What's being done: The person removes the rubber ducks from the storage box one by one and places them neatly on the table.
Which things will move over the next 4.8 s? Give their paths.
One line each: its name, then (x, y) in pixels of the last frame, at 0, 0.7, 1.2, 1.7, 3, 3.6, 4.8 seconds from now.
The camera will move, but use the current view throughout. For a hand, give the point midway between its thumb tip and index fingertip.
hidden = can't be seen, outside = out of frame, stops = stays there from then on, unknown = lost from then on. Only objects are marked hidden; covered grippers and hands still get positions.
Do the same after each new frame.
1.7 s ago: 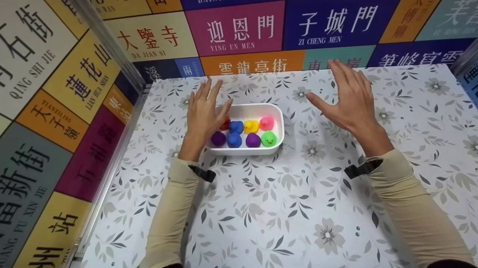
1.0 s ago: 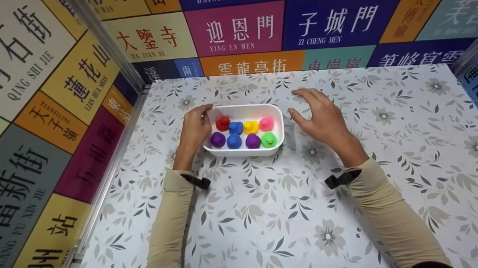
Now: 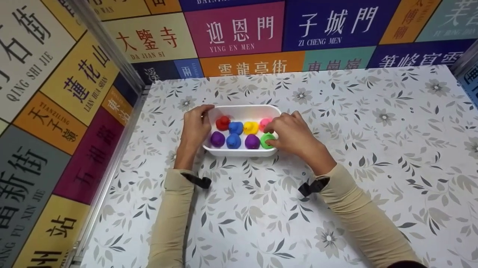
green rubber duck: (267, 141) (267, 141) (266, 133) (278, 118) (292, 120) stops
right hand: (270, 135) (268, 134) (272, 125) (285, 112) (296, 113) (297, 108) (268, 116)

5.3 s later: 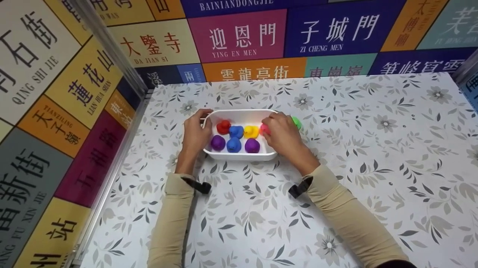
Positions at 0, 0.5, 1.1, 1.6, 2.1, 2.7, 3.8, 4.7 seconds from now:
pink rubber duck: (264, 130) (265, 131) (262, 124) (265, 122) (271, 124) (297, 118) (310, 124) (309, 126)
right hand: (267, 124) (268, 126) (265, 119) (271, 118) (279, 119) (305, 113) (314, 117) (314, 120)

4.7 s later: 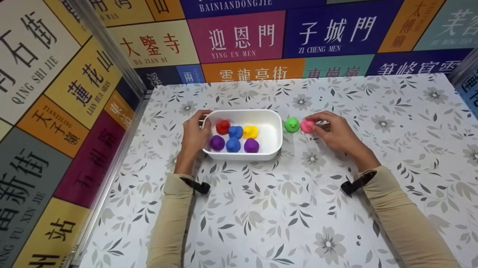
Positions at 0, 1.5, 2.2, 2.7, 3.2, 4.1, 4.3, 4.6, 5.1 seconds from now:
yellow rubber duck: (250, 132) (250, 132) (250, 132) (250, 131) (250, 131) (250, 126) (249, 124) (254, 123) (273, 123)
right hand: (312, 120) (276, 120) (259, 131) (253, 127) (250, 127) (253, 122) (253, 120) (259, 118) (280, 118)

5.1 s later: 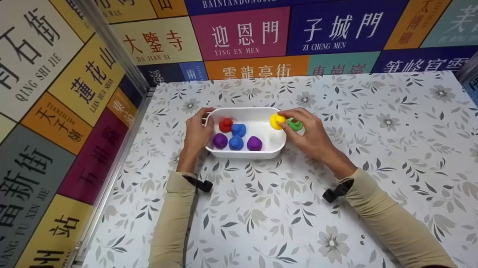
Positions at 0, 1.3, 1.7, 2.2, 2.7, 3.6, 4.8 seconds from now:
yellow rubber duck: (277, 121) (329, 118) (328, 123) (328, 125) (327, 125) hidden (329, 125)
right hand: (283, 116) (336, 113) (335, 118) (334, 120) (335, 118) (300, 114) (234, 121)

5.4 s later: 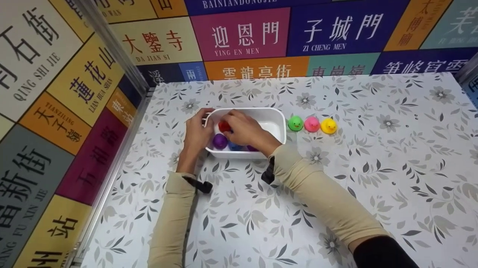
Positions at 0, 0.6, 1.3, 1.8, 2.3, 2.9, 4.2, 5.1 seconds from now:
red rubber duck: (225, 127) (227, 123) (240, 115) (257, 109) (270, 110) (290, 113) (331, 119) (347, 122)
right hand: (228, 125) (231, 120) (246, 110) (263, 105) (278, 107) (297, 108) (338, 113) (354, 115)

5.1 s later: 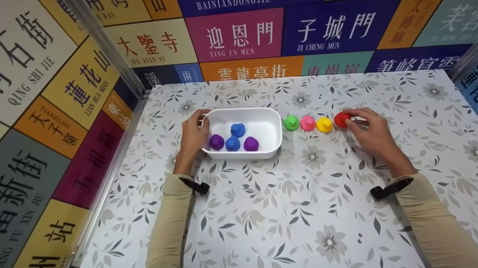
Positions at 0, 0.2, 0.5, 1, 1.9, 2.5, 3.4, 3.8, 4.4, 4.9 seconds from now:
right hand: (349, 113) (348, 115) (347, 118) (347, 119) (350, 109) (326, 115) (277, 126) (257, 133) (253, 140) (253, 142)

